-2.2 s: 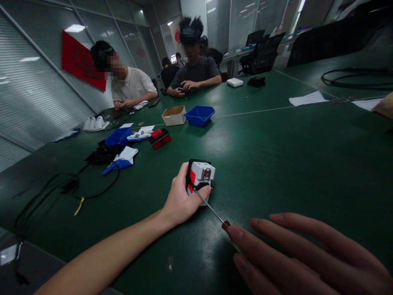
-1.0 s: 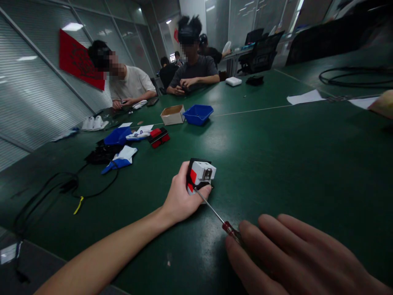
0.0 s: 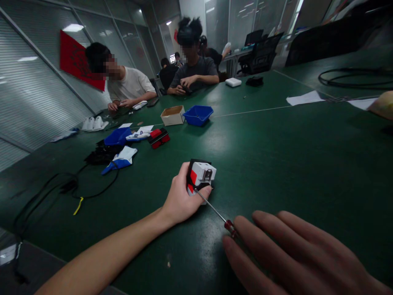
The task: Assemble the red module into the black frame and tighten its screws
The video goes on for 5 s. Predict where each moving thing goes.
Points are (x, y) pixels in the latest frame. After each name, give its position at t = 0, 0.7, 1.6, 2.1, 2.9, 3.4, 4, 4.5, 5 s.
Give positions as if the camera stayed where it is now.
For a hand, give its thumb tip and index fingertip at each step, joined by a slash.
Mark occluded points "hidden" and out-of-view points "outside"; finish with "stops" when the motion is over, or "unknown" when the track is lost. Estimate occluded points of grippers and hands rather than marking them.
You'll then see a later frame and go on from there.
screwdriver with red and clear handle: (228, 224) (230, 223) (230, 223) (229, 222) (228, 224) (235, 221) (248, 200) (240, 194) (243, 189)
right hand: (261, 255)/(233, 249) (260, 250)/(235, 245) (260, 256)/(234, 243) (261, 250)/(233, 240) (260, 252)/(233, 244) (263, 245)/(241, 236) (269, 223)/(249, 214) (270, 220)/(242, 201) (278, 219)/(250, 201)

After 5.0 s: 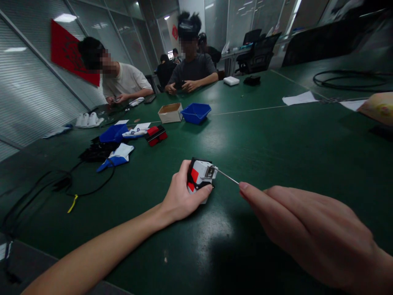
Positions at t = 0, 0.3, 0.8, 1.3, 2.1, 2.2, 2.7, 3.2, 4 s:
grey and red socket module in black frame: (201, 176) (202, 177) (198, 175) (198, 176) (196, 176) (196, 176) (194, 175) stops
screwdriver with red and clear handle: (239, 184) (239, 186) (241, 199) (238, 205) (236, 201) (236, 202) (236, 201) (237, 203) (240, 194)
left hand: (213, 185)/(202, 173) (213, 186)/(202, 174) (208, 180)/(199, 170) (209, 180)/(199, 170) (206, 179)/(198, 169) (206, 178)/(198, 169) (204, 177)/(197, 169) (203, 175)/(196, 169) (203, 175)/(193, 167)
right hand: (272, 213)/(246, 196) (271, 216)/(244, 196) (267, 227)/(245, 213) (258, 228)/(241, 218) (252, 221)/(238, 211) (252, 222)/(238, 211) (253, 219)/(238, 210) (249, 222)/(240, 217) (250, 207)/(264, 215)

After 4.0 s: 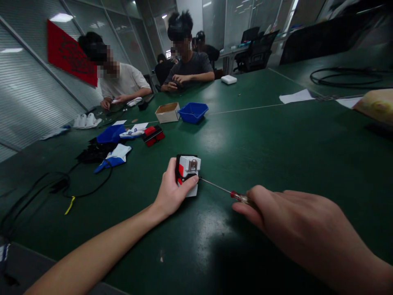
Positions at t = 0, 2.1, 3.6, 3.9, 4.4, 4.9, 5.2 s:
grey and red socket module in black frame: (188, 174) (176, 186) (190, 165) (189, 165) (124, 165) (118, 174) (123, 178)
screwdriver with red and clear handle: (233, 194) (218, 223) (218, 215) stops
left hand: (198, 175)/(188, 168) (188, 193)/(174, 166) (193, 182)/(184, 160) (192, 181)/(184, 160) (133, 171)/(125, 164) (129, 172)/(120, 155) (157, 140)/(150, 124)
right hand: (241, 208)/(256, 214) (219, 240)/(221, 237) (222, 227)/(218, 227) (224, 227)/(217, 232) (224, 227)/(215, 227) stops

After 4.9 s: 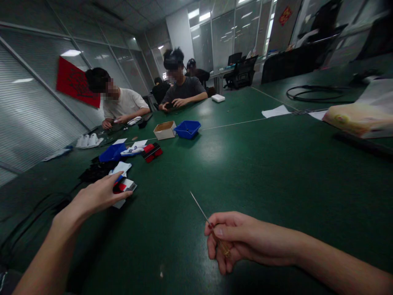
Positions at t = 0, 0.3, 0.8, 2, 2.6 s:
screwdriver with red and clear handle: (211, 226) (211, 225) (211, 227) (231, 174) (229, 182)
black rectangular frame: (153, 152) (153, 152) (155, 150) (209, 195) (232, 218)
left hand: (130, 189)/(122, 173) (156, 157)/(150, 142) (155, 154)/(154, 146) (205, 186)/(212, 181) (157, 150)/(152, 144)
right hand: (213, 232)/(208, 235) (214, 234)/(209, 237) (215, 235)/(209, 238) (228, 180)/(227, 180) (225, 187)/(225, 189)

